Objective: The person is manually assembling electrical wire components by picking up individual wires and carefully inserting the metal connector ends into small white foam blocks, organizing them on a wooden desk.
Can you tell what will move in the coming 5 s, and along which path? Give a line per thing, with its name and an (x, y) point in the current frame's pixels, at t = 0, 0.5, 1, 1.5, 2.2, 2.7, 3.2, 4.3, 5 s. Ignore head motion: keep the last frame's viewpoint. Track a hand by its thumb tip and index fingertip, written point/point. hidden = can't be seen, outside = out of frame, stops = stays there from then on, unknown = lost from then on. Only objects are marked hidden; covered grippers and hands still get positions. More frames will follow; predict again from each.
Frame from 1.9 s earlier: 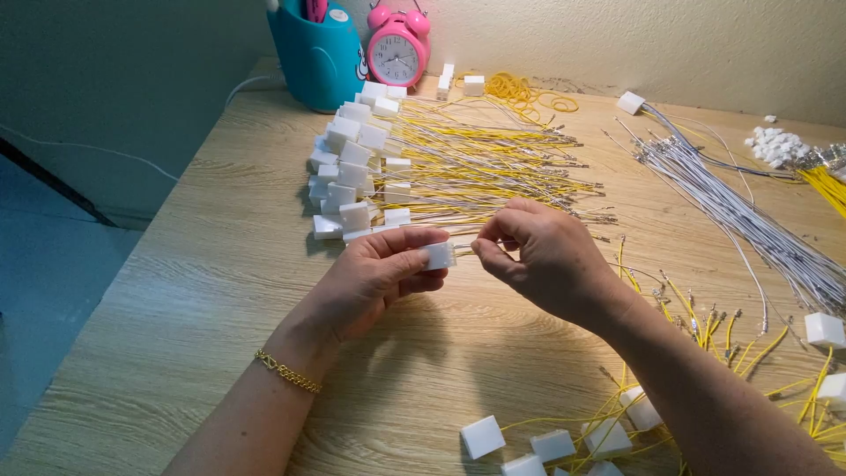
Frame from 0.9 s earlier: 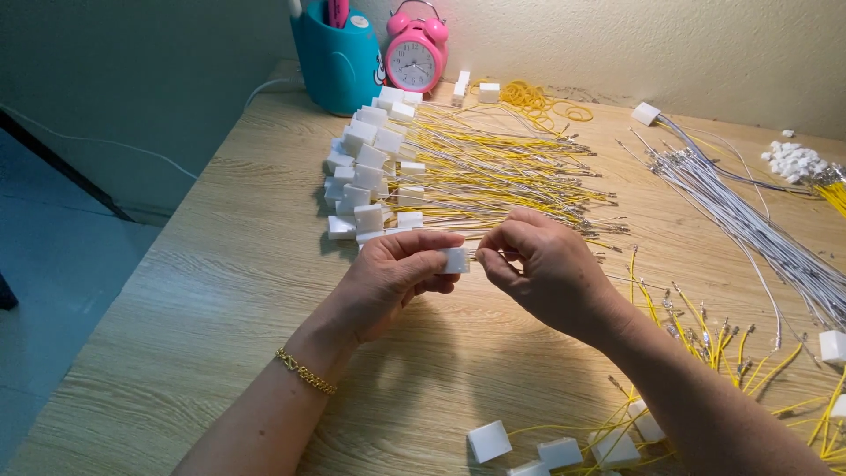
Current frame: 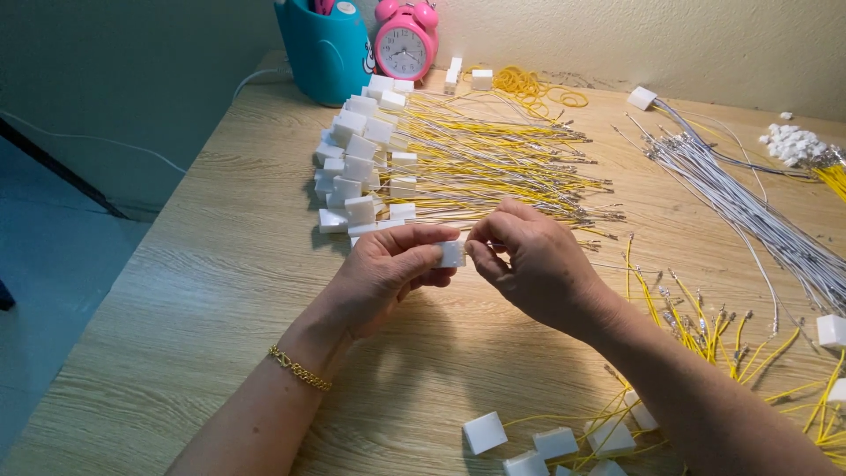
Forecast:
white block with yellow wire: (451, 254) (419, 234) (353, 141) (381, 135) stops
white block with yellow wire: (484, 432) (484, 432) (484, 432) (484, 432) (490, 429) (495, 343) (448, 252) (439, 232) (436, 242)
gray wire with metal ends: (468, 243) (484, 224) (480, 157) hidden hidden hidden hidden hidden hidden
left hand: (439, 253)/(453, 234) (410, 231)/(420, 210) (345, 138)/(355, 123) (369, 143)/(365, 122) (495, 467)/(512, 392) (487, 366)/(493, 339) (452, 276)/(452, 235) (429, 237)/(434, 215) (425, 253)/(437, 228)
right hand: (471, 246)/(479, 247) (508, 230)/(504, 248) (583, 174)/(573, 174) (572, 182)/(574, 169) (618, 424)/(619, 413) (532, 352)/(526, 343) (613, 344)/(606, 357) (701, 225)/(686, 230) (721, 180)/(715, 180)

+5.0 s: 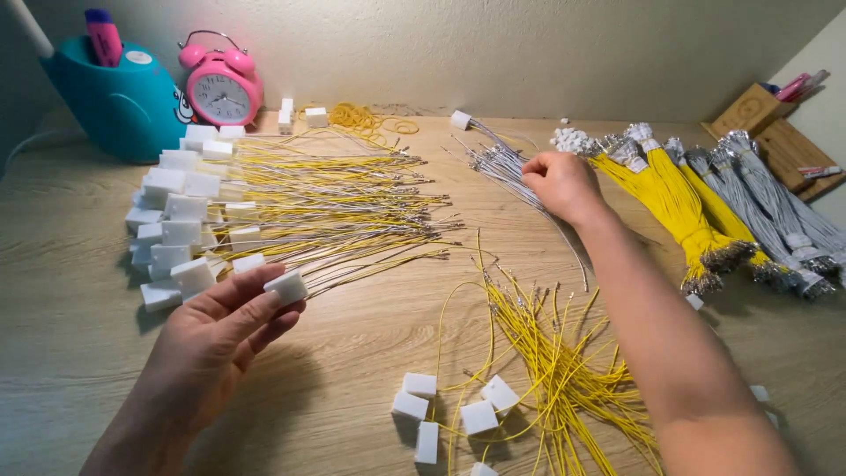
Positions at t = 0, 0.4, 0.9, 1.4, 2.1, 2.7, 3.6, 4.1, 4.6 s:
white block with yellow wire: (286, 287) (295, 293) (302, 300) (314, 304) (314, 304) (307, 302) (304, 303) (309, 309) (311, 307)
gray wire with metal ends: hidden hidden hidden (425, 199) (322, 288) (339, 283) (345, 286) (344, 289) (335, 290)
left hand: (272, 301)/(284, 273) (282, 305)/(292, 282) (291, 314)/(303, 288) (302, 308)/(312, 278) (300, 302)/(314, 284) (291, 301)/(308, 281) (288, 301)/(308, 282) (294, 306)/(314, 288) (296, 305)/(313, 284)
right hand: (525, 178)/(522, 178) (489, 179)/(495, 180) (490, 180)/(507, 190) (437, 203)/(424, 195) (327, 288)/(333, 287) (353, 283)/(357, 284) (362, 282)/(364, 286) (359, 288)/(360, 291) (347, 286)/(349, 290)

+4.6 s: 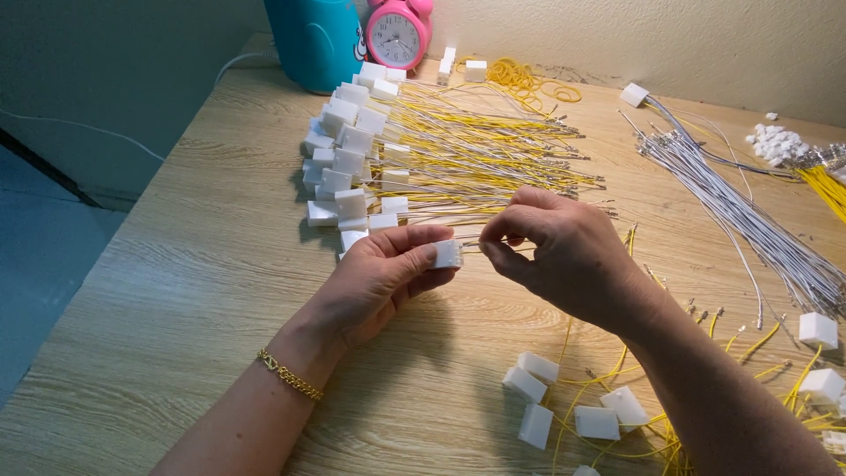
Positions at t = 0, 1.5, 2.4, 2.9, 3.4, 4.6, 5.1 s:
white block with yellow wire: (447, 254) (444, 253) (349, 98) (367, 117) stops
white block with yellow wire: (524, 383) (524, 383) (524, 383) (524, 383) (524, 383) (446, 212) (452, 273)
gray wire with metal ends: (478, 243) (464, 242) (466, 138) hidden hidden hidden hidden
left hand: (436, 248)/(453, 232) (434, 247)/(447, 230) (341, 96)/(350, 94) (347, 108)/(346, 95) (527, 419)/(545, 338) (449, 224)/(454, 197) (447, 285)/(467, 261)
right hand: (490, 242)/(493, 247) (470, 244)/(473, 244) (541, 162)/(545, 180) (562, 192)/(562, 187) (578, 371)/(568, 353) (602, 263)/(600, 271) (599, 275)/(598, 274)

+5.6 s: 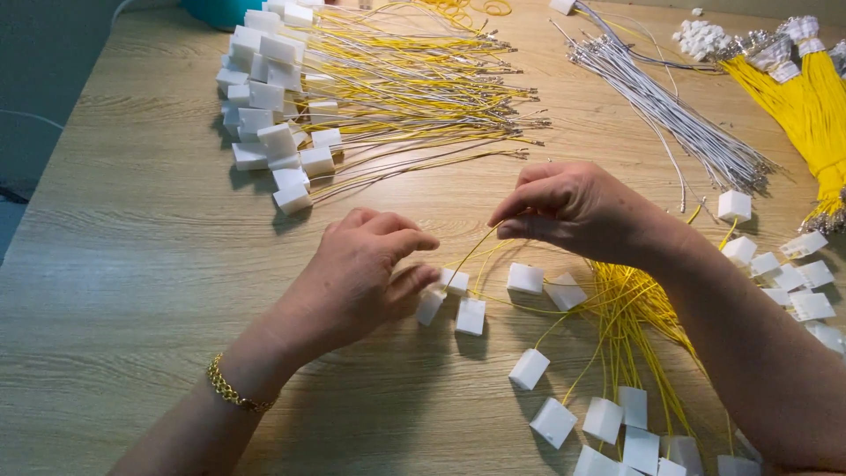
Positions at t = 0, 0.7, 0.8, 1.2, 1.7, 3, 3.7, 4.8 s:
white block with yellow wire: (383, 196) (372, 188) (356, 165) (370, 162) (379, 162) (394, 183) (368, 184) (377, 200)
left hand: (432, 269)/(436, 248) (393, 193)/(414, 176) (374, 163)/(388, 142) (353, 153)/(375, 136) (372, 175)/(383, 140) (380, 179)/(383, 149) (354, 183)/(358, 155) (366, 196)/(370, 174)
right hand: (496, 228)/(490, 226) (596, 147)/(580, 132) (615, 116)/(603, 101) (609, 104)/(605, 104) (549, 149)/(549, 104) (438, 172)/(433, 175) (577, 147)/(572, 152) (592, 68)/(596, 73)

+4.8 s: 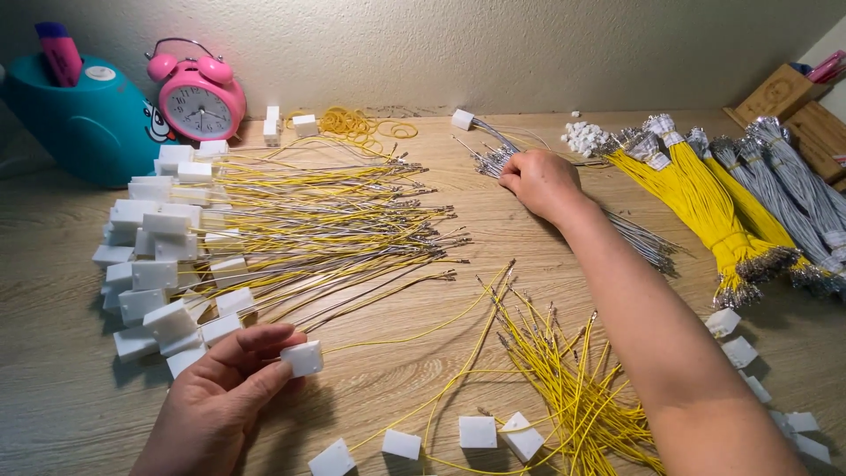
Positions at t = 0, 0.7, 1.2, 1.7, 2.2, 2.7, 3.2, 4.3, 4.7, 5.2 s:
gray wire with metal ends: hidden (562, 148) (549, 168) (622, 69) (335, 333) (340, 333) (346, 334) (331, 333) stops
left hand: (288, 365)/(290, 333) (285, 365)/(289, 332) (282, 367)/(291, 334) (288, 366)/(297, 334) (294, 363)/(301, 330) (292, 363)/(296, 321) (293, 361)/(296, 320) (297, 357)/(294, 315) (300, 363)/(296, 320) (295, 360)/(289, 313)
right hand: (500, 179)/(505, 181) (559, 136)/(559, 141) (550, 166)/(541, 169) (617, 68)/(614, 69) (343, 332)/(352, 338) (351, 328)/(350, 334) (351, 325)/(365, 334) (339, 327)/(344, 338) (335, 336)/(347, 344) (339, 333)/(340, 339)

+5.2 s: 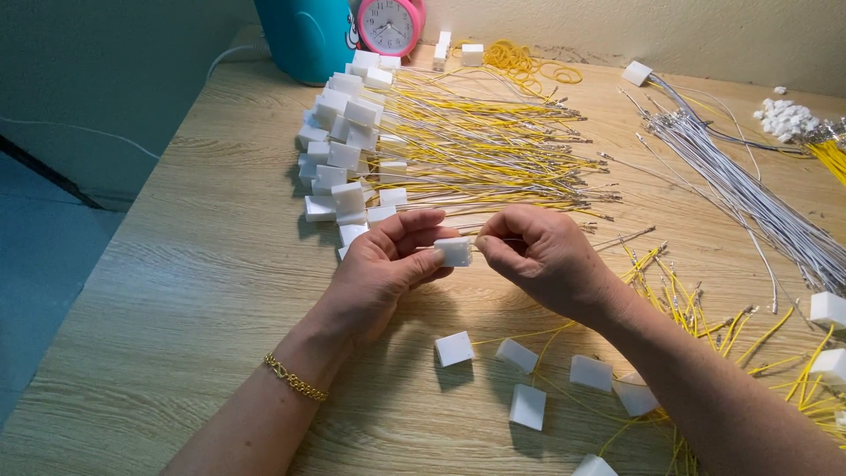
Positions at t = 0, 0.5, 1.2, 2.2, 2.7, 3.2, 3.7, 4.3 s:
white block with yellow wire: (453, 251) (454, 251) (454, 250) (451, 247) (408, 204) (351, 134) (369, 146) (369, 146)
gray wire with metal ends: (477, 242) (477, 240) (480, 237) (482, 231) (510, 206) (474, 151) hidden hidden
left hand: (443, 253)/(442, 214) (444, 255)/(442, 214) (443, 254)/(441, 211) (442, 249)/(436, 204) (399, 208)/(401, 158) (349, 132)/(348, 103) (365, 148)/(364, 120) (549, 340)/(561, 311)
right hand: (483, 242)/(483, 248) (483, 239)/(483, 246) (483, 239)/(484, 244) (481, 233)/(482, 239) (549, 209)/(531, 205) (565, 165)/(562, 165) (554, 324)/(556, 316) (597, 318)/(609, 319)

